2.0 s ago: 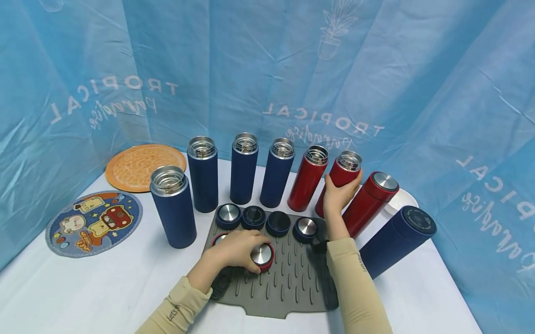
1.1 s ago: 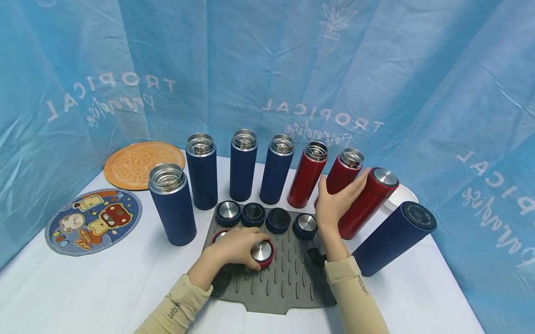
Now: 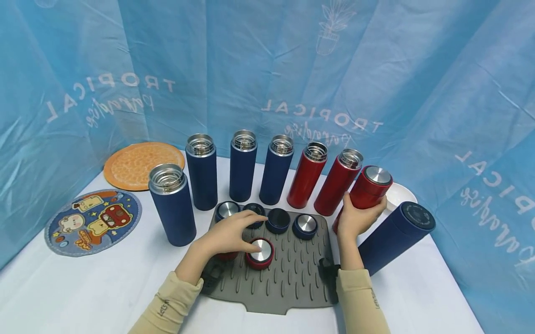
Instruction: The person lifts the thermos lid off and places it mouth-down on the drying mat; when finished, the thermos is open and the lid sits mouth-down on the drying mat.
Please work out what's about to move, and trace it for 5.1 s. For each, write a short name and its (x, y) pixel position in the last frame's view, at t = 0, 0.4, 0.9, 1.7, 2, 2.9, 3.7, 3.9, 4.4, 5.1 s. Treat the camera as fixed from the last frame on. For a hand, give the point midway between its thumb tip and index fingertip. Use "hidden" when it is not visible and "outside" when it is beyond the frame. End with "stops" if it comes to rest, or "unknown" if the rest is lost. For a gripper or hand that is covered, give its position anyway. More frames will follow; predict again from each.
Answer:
red thermos body: (359, 204) (330, 201) (312, 219) (304, 221) (309, 219) (307, 220) (310, 218) stops
red lid with steel top: (375, 181) (322, 183) (261, 212) (252, 217) (255, 215) (254, 219) (257, 216) stops
left hand: (259, 233) (253, 217) (255, 212) (253, 217) (255, 212) (249, 206) (253, 211) stops
right hand: (357, 191) (322, 190) (277, 211) (269, 216) (272, 213) (270, 217) (274, 215) stops

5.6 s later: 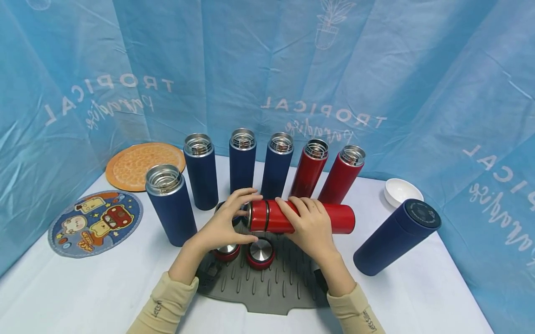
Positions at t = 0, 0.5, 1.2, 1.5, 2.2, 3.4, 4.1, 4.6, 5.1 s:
red thermos body: (311, 217) (310, 217) (310, 215) (325, 200) (361, 200) (365, 199) stops
red lid with steel top: (257, 215) (256, 214) (241, 209) (242, 207) (246, 211) (295, 255) stops
left hand: (254, 216) (252, 211) (238, 198) (240, 198) (244, 202) (294, 254) (292, 257) stops
right hand: (275, 214) (275, 213) (280, 206) (312, 190) (356, 191) (357, 188) (407, 183) (421, 206) (381, 231)

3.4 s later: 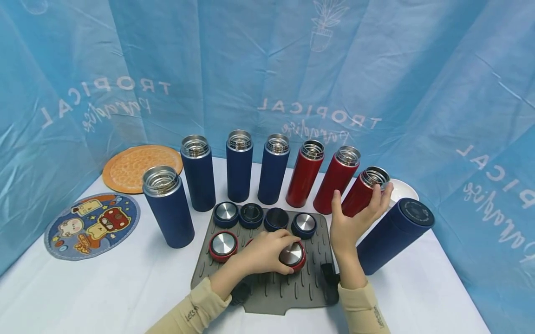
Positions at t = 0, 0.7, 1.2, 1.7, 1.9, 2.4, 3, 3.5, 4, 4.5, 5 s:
navy thermos body: (387, 241) (387, 241) (387, 241) (384, 243) (382, 242) (360, 236) (320, 227) (315, 225) (315, 221) stops
navy lid with black top: (412, 216) (412, 216) (412, 216) (412, 217) (408, 216) (349, 206) (266, 216) (262, 220) (261, 215) stops
left hand: (291, 254) (290, 257) (291, 258) (292, 258) (292, 254) (277, 231) (262, 217) (258, 221) (258, 214) (258, 209) (263, 216)
right hand: (352, 188) (401, 182) (415, 204) (377, 230) (375, 229) (342, 219) (282, 221) (276, 223) (275, 220) (276, 217) (279, 216)

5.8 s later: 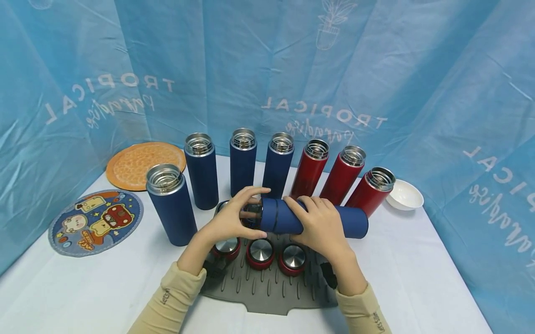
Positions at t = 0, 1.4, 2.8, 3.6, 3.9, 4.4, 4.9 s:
navy thermos body: (322, 220) hidden (320, 217) (373, 219) (391, 234) stops
navy lid with black top: (265, 214) (266, 213) (261, 210) (250, 202) (253, 204) (297, 227) (334, 265)
left hand: (262, 212) (263, 212) (258, 202) (248, 193) (251, 194) (296, 225) (329, 264)

